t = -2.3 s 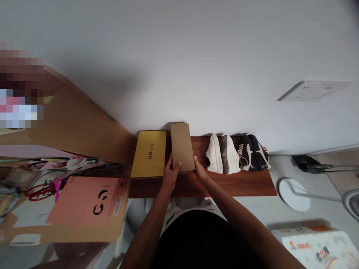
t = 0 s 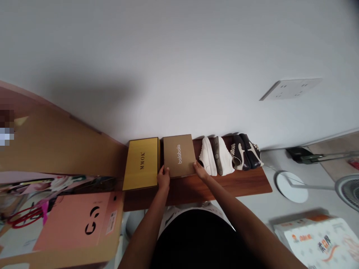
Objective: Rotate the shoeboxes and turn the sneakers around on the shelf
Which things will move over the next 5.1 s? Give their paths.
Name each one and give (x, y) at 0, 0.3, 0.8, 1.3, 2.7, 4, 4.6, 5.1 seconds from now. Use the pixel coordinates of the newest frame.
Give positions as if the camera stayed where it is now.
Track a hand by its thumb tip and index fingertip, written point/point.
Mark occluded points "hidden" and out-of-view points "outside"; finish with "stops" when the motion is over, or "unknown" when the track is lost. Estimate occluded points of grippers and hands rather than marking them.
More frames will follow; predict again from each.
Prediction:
white sneaker: (223, 157) (223, 157) (222, 156) (222, 155) (217, 152) stops
black sneaker with cream laces: (240, 153) (240, 153) (240, 153) (240, 153) (240, 153) (237, 148) (235, 148) (234, 149)
left hand: (168, 168)/(164, 165) (186, 168)/(181, 162) (212, 175)/(208, 170) (213, 173)/(210, 169) (211, 168)/(211, 168) (244, 167)/(241, 164) (242, 163)/(241, 163) (241, 162)/(240, 163)

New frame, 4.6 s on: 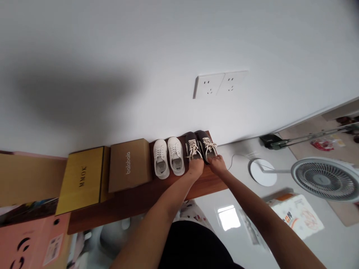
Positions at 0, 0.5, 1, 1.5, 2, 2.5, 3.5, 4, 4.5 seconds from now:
yellow MMOK shoebox: (83, 179) (83, 179) (83, 179) (83, 179) (83, 179) (60, 187) (84, 179) stops
left hand: (199, 165)/(200, 164) (198, 164)/(200, 164) (200, 165)/(200, 162) (180, 172)/(185, 164) (75, 211)/(78, 211) (66, 219)/(61, 218) (108, 220)/(111, 210) (166, 173)/(167, 170) (166, 170)/(156, 166)
right hand: (210, 164)/(209, 163) (210, 163)/(208, 162) (208, 161)/(206, 159) (187, 165)/(188, 155) unknown

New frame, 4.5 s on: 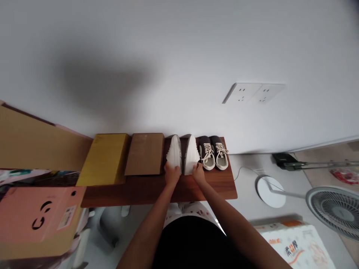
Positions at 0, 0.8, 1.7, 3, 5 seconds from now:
yellow MMOK shoebox: (105, 158) (105, 158) (105, 158) (105, 158) (113, 160)
right hand: (195, 165)/(195, 164) (217, 166)/(215, 162) (232, 173)/(230, 174) (144, 180)/(146, 160) (114, 165)/(125, 163)

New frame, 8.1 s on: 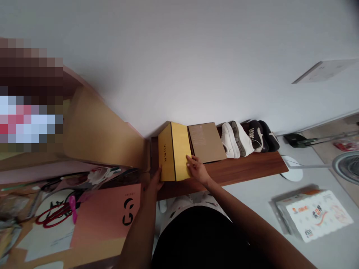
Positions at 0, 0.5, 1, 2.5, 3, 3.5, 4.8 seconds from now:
left hand: (161, 166)/(167, 166) (157, 166)/(155, 164) unknown
right hand: (187, 164)/(186, 158) (181, 164)/(180, 159) (182, 163)/(181, 158) (213, 145)/(214, 139) (215, 144)/(218, 142) (217, 144)/(214, 142) (221, 151)/(216, 143)

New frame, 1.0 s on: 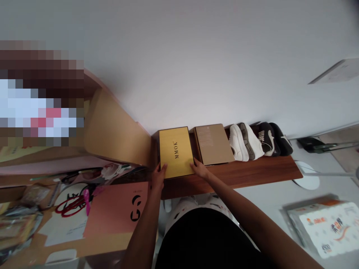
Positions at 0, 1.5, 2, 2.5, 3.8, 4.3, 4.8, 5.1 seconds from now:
right hand: (188, 163)/(188, 158) (220, 147)/(221, 141) (222, 145)/(225, 143) (224, 146)/(222, 144) (229, 152)/(224, 144) (241, 152)/(235, 144) (233, 153)/(226, 151) (227, 150)/(220, 150)

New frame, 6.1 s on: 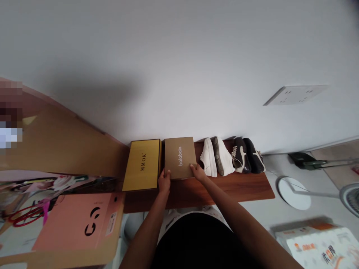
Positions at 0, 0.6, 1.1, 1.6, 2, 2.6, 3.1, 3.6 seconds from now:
left hand: (169, 170)/(166, 168) (211, 175)/(205, 167) (214, 175)/(210, 172) (215, 174)/(211, 172) (216, 173)/(213, 170) (214, 172)/(213, 170) stops

